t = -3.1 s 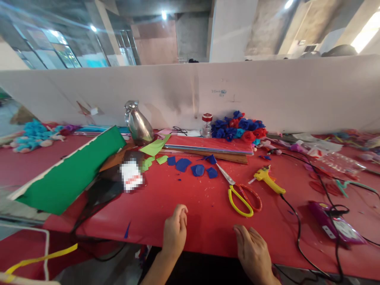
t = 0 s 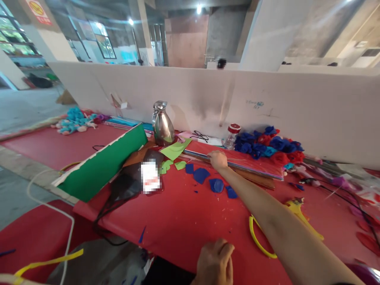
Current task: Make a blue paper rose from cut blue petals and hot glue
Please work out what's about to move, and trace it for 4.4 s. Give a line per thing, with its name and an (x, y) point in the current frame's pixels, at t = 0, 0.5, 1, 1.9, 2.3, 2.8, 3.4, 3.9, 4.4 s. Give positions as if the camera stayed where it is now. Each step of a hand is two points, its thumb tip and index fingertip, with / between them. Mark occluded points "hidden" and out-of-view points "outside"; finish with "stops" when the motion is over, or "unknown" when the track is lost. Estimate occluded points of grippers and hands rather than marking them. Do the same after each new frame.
scissors with yellow and red handles: (255, 230) (255, 230) (255, 230) (255, 230) (259, 218) (257, 220) (266, 230) (247, 220) (241, 217)
thin wooden stick: hidden hidden hidden hidden hidden hidden (215, 163) (217, 170) (220, 174)
left hand: (226, 256)/(234, 250) (223, 252)/(232, 248) (223, 246)/(232, 247) (207, 166)/(204, 170) (202, 161)/(200, 161) (204, 159)/(199, 157) (207, 161)/(203, 160) (209, 166)/(200, 163) (214, 175)/(205, 172)
right hand: (210, 156)/(207, 157) (213, 152)/(210, 153) (217, 150)/(214, 152) (213, 173)/(210, 170) (261, 229)/(255, 219) (264, 236)/(262, 221) (269, 237)/(254, 228) (248, 220)/(234, 218) (240, 215)/(230, 223)

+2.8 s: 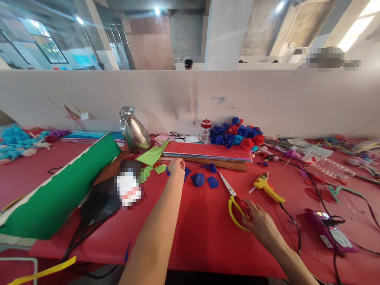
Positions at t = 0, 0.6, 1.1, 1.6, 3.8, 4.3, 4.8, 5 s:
scissors with yellow and red handles: (236, 202) (240, 208) (223, 205) (218, 203) (232, 207) (231, 215) (235, 219) (237, 221)
thin wooden stick: hidden (194, 160) (196, 166) (199, 169) (212, 178) (213, 184) (214, 188) (214, 188)
left hand: (183, 158)/(178, 158) (186, 159)/(182, 160) (188, 164)/(180, 163) (193, 171)/(185, 170) (202, 179)/(200, 181) (201, 182)/(200, 184) (202, 184)/(204, 188) (202, 186)/(204, 189)
right hand: (245, 214)/(241, 202) (244, 213)/(233, 210) (225, 204)/(215, 206) (218, 202)/(212, 212) (225, 203)/(224, 209) (222, 212)/(224, 225) (225, 208)/(219, 219) (227, 209)/(219, 220)

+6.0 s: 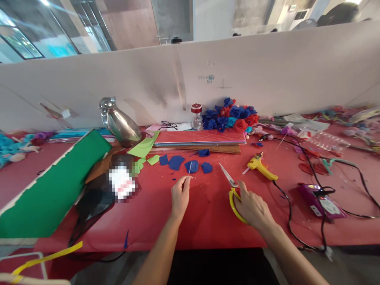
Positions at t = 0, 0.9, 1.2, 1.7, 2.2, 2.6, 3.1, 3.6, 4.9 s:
thin wooden stick: (190, 173) (199, 169) (200, 169) (179, 158) (190, 163) (192, 161) (191, 161) (189, 161) (188, 160)
right hand: (235, 194)/(237, 186) (200, 166)/(202, 166) (204, 164)/(203, 167) (212, 168)/(212, 166) (211, 170)/(209, 170) (211, 169)/(209, 169) (209, 167)/(207, 167) (206, 168)/(203, 167) (204, 166)/(202, 165)

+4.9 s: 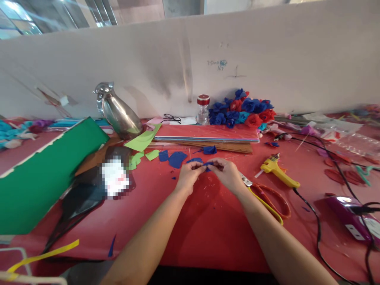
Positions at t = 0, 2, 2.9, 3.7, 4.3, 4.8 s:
yellow hot glue gun: (277, 169) (276, 167) (256, 202) (247, 198) (248, 197) (283, 162)
thin wooden stick: (191, 157) (204, 170) hidden hidden hidden (209, 173)
blue paper petal: (207, 165) (215, 189) (215, 192) (215, 192) (216, 193) (214, 189)
left hand: (209, 166)/(205, 167) (214, 185)/(213, 185) (214, 187)/(215, 187) (214, 189)/(215, 188) (215, 188)/(215, 188) (213, 185)/(214, 185)
right hand: (209, 165)/(206, 163) (283, 176)/(282, 167) (248, 211)/(252, 215) (239, 207)/(242, 207) (238, 206)/(245, 209) (271, 161)/(272, 170)

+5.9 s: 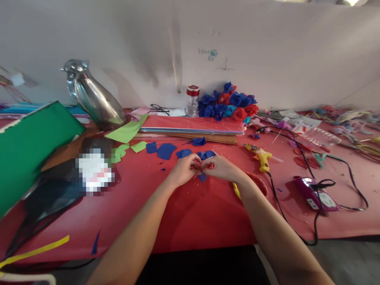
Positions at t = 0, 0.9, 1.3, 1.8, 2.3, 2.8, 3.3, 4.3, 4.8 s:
blue paper petal: (202, 175) (210, 154) (207, 153) (206, 153) (206, 152) (209, 156) (206, 158) stops
left hand: (200, 173)/(201, 166) (195, 154)/(199, 154) (204, 160)/(203, 154) (202, 159)/(202, 153) (202, 159)/(202, 154) (204, 163)/(205, 157) (203, 159)/(200, 162) (203, 161)/(203, 165) (202, 162)/(203, 165)
right hand: (206, 172)/(199, 174) (213, 150)/(213, 152) (214, 149)/(215, 150) (213, 149)/(214, 151) (213, 149)/(215, 150) (211, 151)/(210, 152) (207, 154)/(206, 155) (206, 159)/(205, 159) (206, 159)/(205, 160)

